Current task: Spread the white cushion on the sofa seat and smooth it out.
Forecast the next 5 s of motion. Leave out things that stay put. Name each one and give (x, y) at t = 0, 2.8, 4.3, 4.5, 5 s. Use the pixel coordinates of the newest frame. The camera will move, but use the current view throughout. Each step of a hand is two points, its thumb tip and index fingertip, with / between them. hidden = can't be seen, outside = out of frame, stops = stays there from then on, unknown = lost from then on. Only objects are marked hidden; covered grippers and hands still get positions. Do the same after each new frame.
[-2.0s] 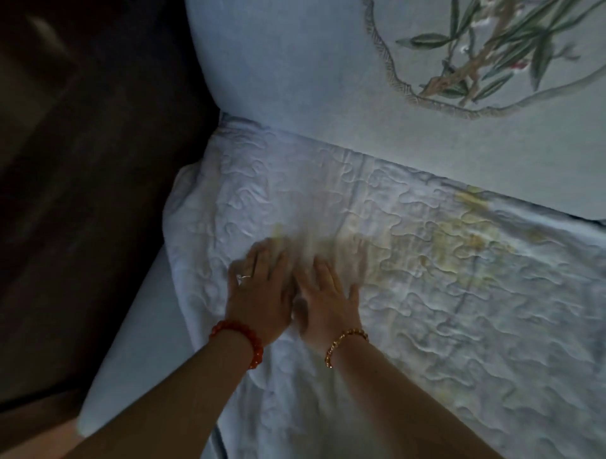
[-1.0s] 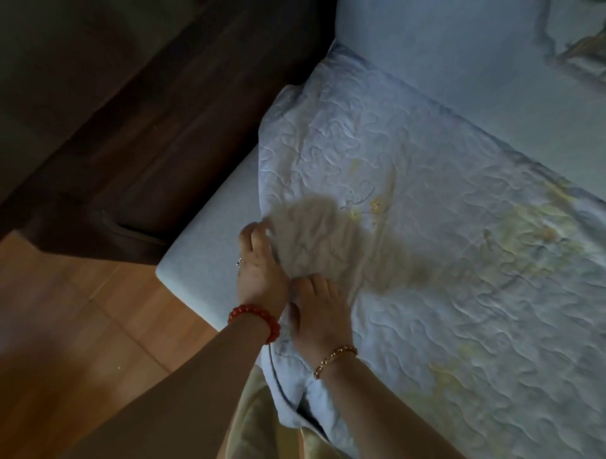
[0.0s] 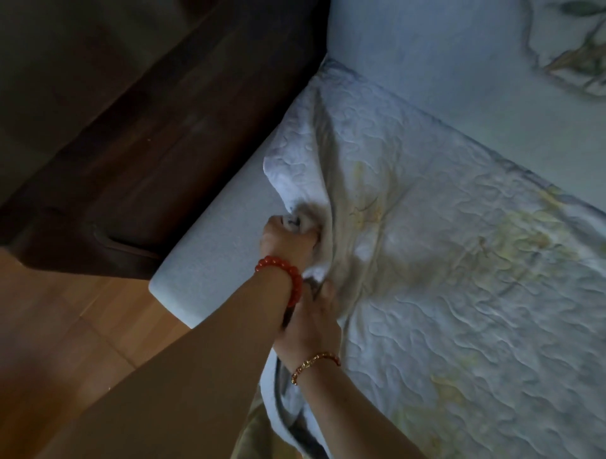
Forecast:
white quilted cushion pad: (459, 303) (348, 262) (347, 215) (335, 200) (305, 242)
left hand: (315, 224)/(300, 226) (155, 291)/(149, 287) (187, 252)/(185, 231) (185, 253)/(185, 234) (182, 230)/(170, 226)
right hand: (277, 308)/(293, 280) (186, 331)/(183, 310) (220, 199)/(212, 184) (224, 199)/(219, 188) (220, 185)/(230, 178)

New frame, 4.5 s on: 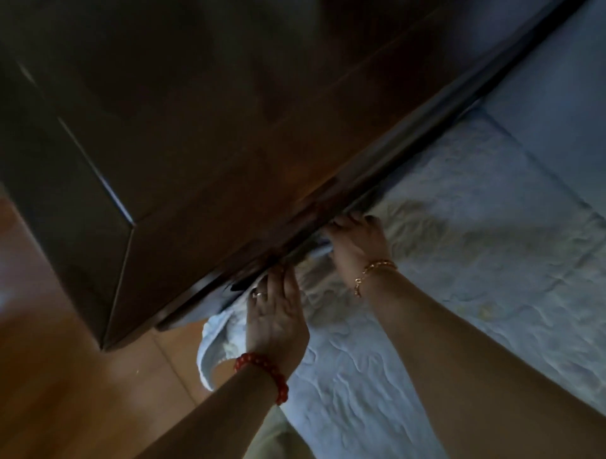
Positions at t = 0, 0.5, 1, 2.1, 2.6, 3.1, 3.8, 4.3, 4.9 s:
white quilted cushion pad: (483, 303) (442, 347) (432, 346) (412, 334) (402, 340) (404, 332) (396, 330) (384, 336) (413, 282)
left hand: (286, 307)/(281, 277) (292, 285)/(277, 273) (304, 309)/(283, 285) (298, 290)/(280, 273) (272, 327)/(253, 301) (251, 310)/(248, 300) (243, 312)/(246, 307) (236, 308)/(250, 311) (249, 354)/(225, 342)
right hand: (334, 250)/(329, 235) (338, 238)/(349, 231) (338, 256)/(331, 238) (310, 252)/(324, 252) (309, 249)/(324, 252) (304, 261)/(303, 253) (287, 258)/(306, 267) (278, 257)/(297, 271) (306, 271)/(301, 259)

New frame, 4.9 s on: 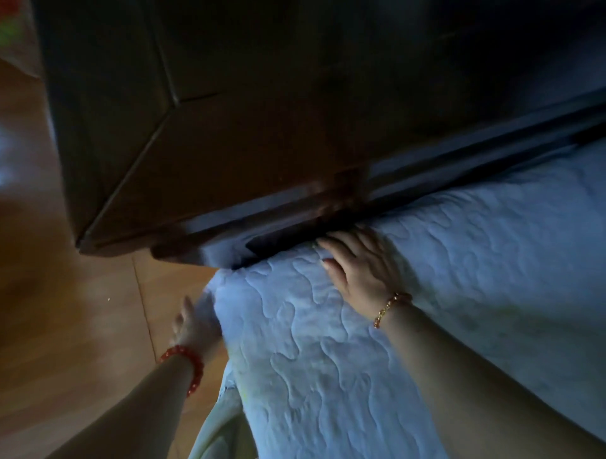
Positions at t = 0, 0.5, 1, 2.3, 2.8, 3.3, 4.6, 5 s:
white quilted cushion pad: (436, 312) (419, 361) (419, 364) (422, 358) (436, 362) (433, 359) outside outside
right hand: (325, 257)/(323, 242) (325, 257)/(321, 239) (326, 258)/(323, 239) (451, 186)/(448, 190) unknown

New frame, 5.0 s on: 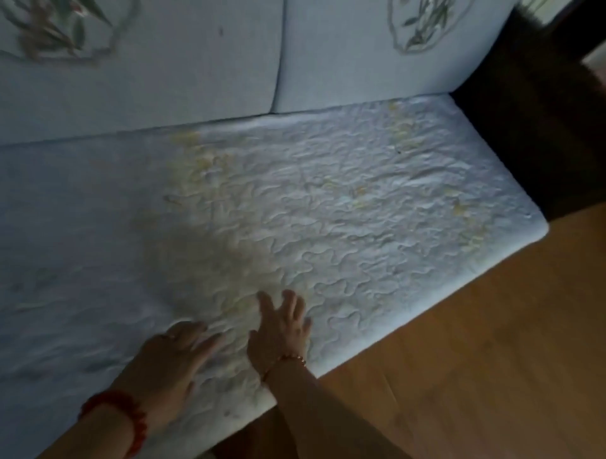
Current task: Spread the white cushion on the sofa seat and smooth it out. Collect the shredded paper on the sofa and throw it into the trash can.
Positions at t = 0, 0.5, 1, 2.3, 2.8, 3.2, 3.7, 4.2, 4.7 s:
left hand: (174, 421)/(212, 352) (249, 426)/(271, 360) (296, 443)/(292, 407) unknown
right hand: (259, 329)/(260, 290) (332, 375)/(319, 334) (367, 406)/(346, 361) unknown

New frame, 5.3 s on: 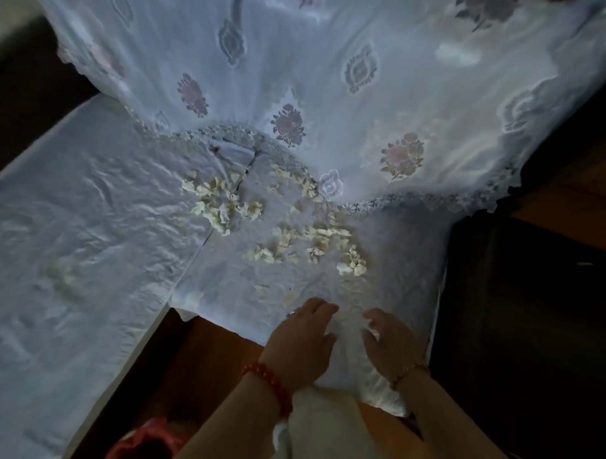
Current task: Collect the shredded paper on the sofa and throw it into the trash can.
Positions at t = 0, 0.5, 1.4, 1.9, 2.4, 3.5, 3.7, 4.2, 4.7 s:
bunch of shredded paper scraps: (352, 263) (352, 263) (352, 253) (347, 252) (347, 243) (348, 239) (345, 240) (333, 249) (339, 249)
wad of crumpled paper scraps: (315, 252) (315, 252) (315, 252) (313, 249) (305, 252) (305, 265) (293, 266) (295, 263) (313, 245)
left hand: (338, 328)/(343, 297) (346, 278)/(348, 262) (341, 270)/(338, 264) (325, 254)/(321, 244) (306, 248)/(306, 243) (309, 263)/(309, 255) (294, 264)/(297, 253) (296, 259)/(295, 257) (313, 245)/(309, 235)
right hand: (361, 328)/(360, 315) (362, 276)/(367, 267) (345, 255)/(359, 249) (343, 252)/(339, 245) (337, 242)/(346, 244) (346, 244)/(349, 236) (346, 245)/(336, 237) (327, 247)/(328, 249) (325, 252)/(337, 248)

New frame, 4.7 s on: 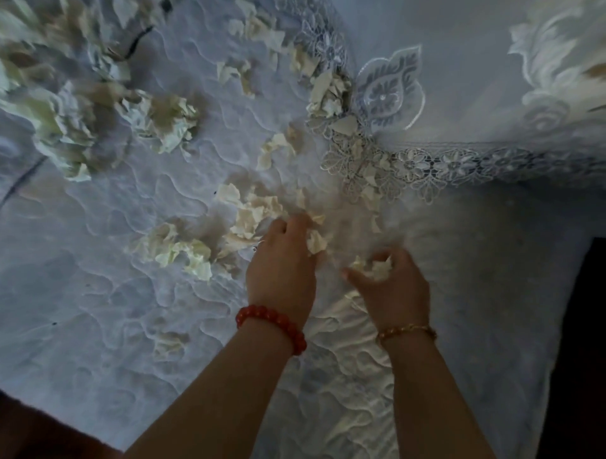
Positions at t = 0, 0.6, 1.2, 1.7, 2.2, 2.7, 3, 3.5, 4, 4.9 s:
bunch of shredded paper scraps: (379, 268) (379, 227) (429, 166) (414, 204) (409, 188) (398, 197) (420, 210) (381, 214) (400, 262) (245, 208)
wad of crumpled paper scraps: (315, 242) (325, 222) (332, 242) (352, 165) (355, 144) (347, 115) (324, 112) (344, 240) (307, 298) (211, 259)
left hand: (317, 247)/(312, 217) (315, 222)/(314, 209) (325, 244)/(340, 224) (353, 159)/(358, 151) (363, 139)/(356, 139) (358, 116)/(350, 121) (347, 111)/(345, 115) (352, 237)/(351, 228) (314, 295)/(318, 290) (210, 278)/(195, 253)
right hand: (341, 264)/(368, 256) (356, 215)/(368, 217) (405, 137)/(405, 151) (382, 183)/(393, 189) (385, 169)/(393, 175) (369, 177)/(375, 182) (396, 189)/(401, 190) (367, 195)/(366, 199) (394, 245)/(382, 233) (205, 224)/(226, 196)

